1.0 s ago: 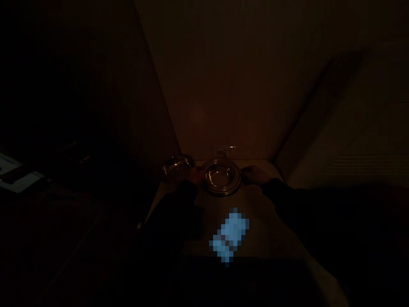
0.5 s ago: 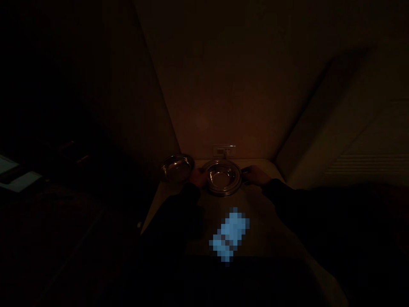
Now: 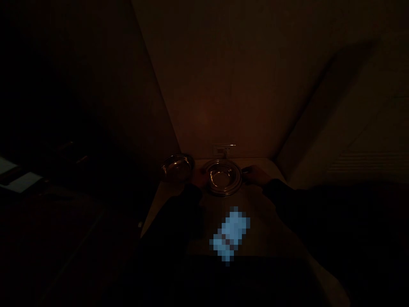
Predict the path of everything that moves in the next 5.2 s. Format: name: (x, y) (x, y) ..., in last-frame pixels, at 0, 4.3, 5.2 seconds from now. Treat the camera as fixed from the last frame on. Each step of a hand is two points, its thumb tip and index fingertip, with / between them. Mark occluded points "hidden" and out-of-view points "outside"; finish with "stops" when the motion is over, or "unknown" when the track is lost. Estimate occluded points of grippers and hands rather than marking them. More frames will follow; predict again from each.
stack of steel plates: (223, 177) (258, 165) (258, 165)
left hand: (211, 171)/(210, 172) (234, 169)/(235, 171) (224, 230)/(225, 230)

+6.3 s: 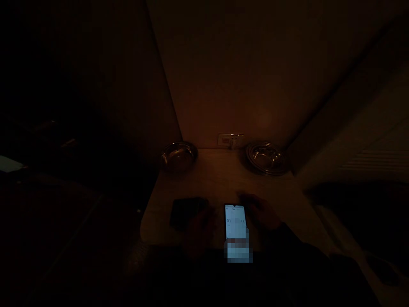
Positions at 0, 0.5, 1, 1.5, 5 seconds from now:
dark cloth: (189, 214) (190, 216) (195, 216) (203, 207) (202, 219)
left hand: (213, 214)/(214, 210) (176, 206)/(172, 206) (181, 206)/(179, 205) (186, 203)/(187, 203) (151, 175)/(152, 175)
right hand: (246, 203)/(238, 197) (231, 199)/(222, 193) (209, 199)/(204, 193) (205, 196)/(201, 194) (188, 146)/(184, 147)

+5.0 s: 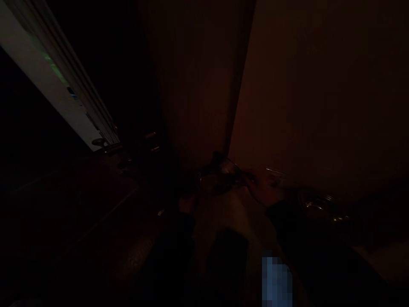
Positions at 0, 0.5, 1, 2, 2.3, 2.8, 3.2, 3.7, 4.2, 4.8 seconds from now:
dark cloth: (228, 258) (228, 258) (228, 258) (228, 258) (228, 258) (228, 257) (234, 255) (262, 257) (271, 254) (284, 227)
shallow steel bowl: (220, 177) (247, 182) (263, 207) (273, 219) stops
right hand: (241, 174)/(235, 172) (270, 208)/(257, 202) (286, 246)/(278, 235) (306, 231)/(297, 227) (307, 233)/(299, 228) (315, 241)/(307, 233) (303, 250)/(292, 240) (286, 253)/(274, 239) (288, 276)/(283, 242) (302, 232)/(295, 214)

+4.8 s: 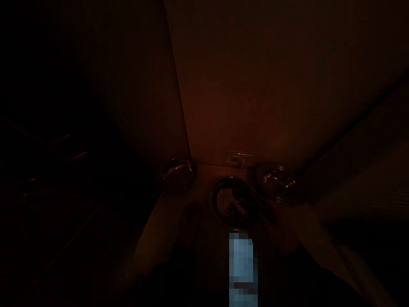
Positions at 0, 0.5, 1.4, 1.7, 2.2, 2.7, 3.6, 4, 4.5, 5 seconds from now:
dark cloth: (245, 206) (231, 206) (225, 206) (227, 199) (225, 198) (225, 195) (225, 196) (225, 204) (228, 195) (228, 199)
left hand: (199, 205)/(198, 202) (211, 187)/(211, 181) stops
right hand: (255, 210)/(249, 194) (228, 213)/(223, 201) (219, 209)/(211, 201) (223, 199)/(219, 190) (218, 204)/(215, 194) (219, 199)/(214, 194) (223, 199)/(216, 194) (223, 209)/(215, 208) (230, 200)/(223, 196) (230, 202)/(221, 198)

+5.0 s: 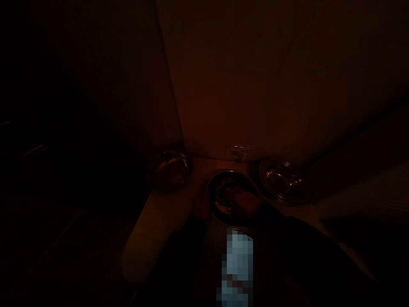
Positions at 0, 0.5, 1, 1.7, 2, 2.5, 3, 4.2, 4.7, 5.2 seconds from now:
dark cloth: (227, 198) (226, 205) (224, 202) (224, 192) (224, 202) (226, 191) (227, 203) (222, 196) (223, 207) (220, 188)
shallow steel bowl: (233, 199) (232, 199) (232, 198) (233, 197) (232, 199) (233, 197) (233, 198) (231, 198) (231, 200) (229, 190)
left hand: (207, 186)/(210, 179) (206, 185)/(210, 179) (205, 186)/(208, 179) (206, 186)/(210, 179) (206, 186)/(209, 179) (206, 185)/(210, 179) (205, 185)/(210, 179) (205, 187)/(210, 180) (205, 185)/(209, 181) (206, 172)/(214, 171)
right hand: (231, 204)/(220, 198) (228, 211)/(216, 211) (229, 213)/(219, 215) (223, 200)/(217, 194) (229, 212)/(218, 213) (220, 197)/(220, 190) (228, 206)/(219, 206) (220, 200)/(212, 197) (221, 213)/(212, 212) (220, 196)/(208, 191)

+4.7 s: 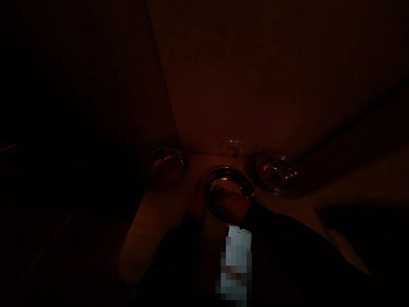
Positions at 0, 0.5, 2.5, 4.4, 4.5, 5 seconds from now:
dark cloth: (220, 202) (217, 184) (216, 186) hidden (220, 191) (222, 182)
shallow steel bowl: (229, 195) (226, 185) (227, 183) (231, 191) stops
left hand: (202, 181)/(206, 177) (203, 168)/(210, 166) (202, 167)/(213, 171) (209, 170)/(211, 166) stops
right hand: (219, 208)/(209, 208) (217, 191)/(205, 187) (220, 197)/(210, 197) unknown

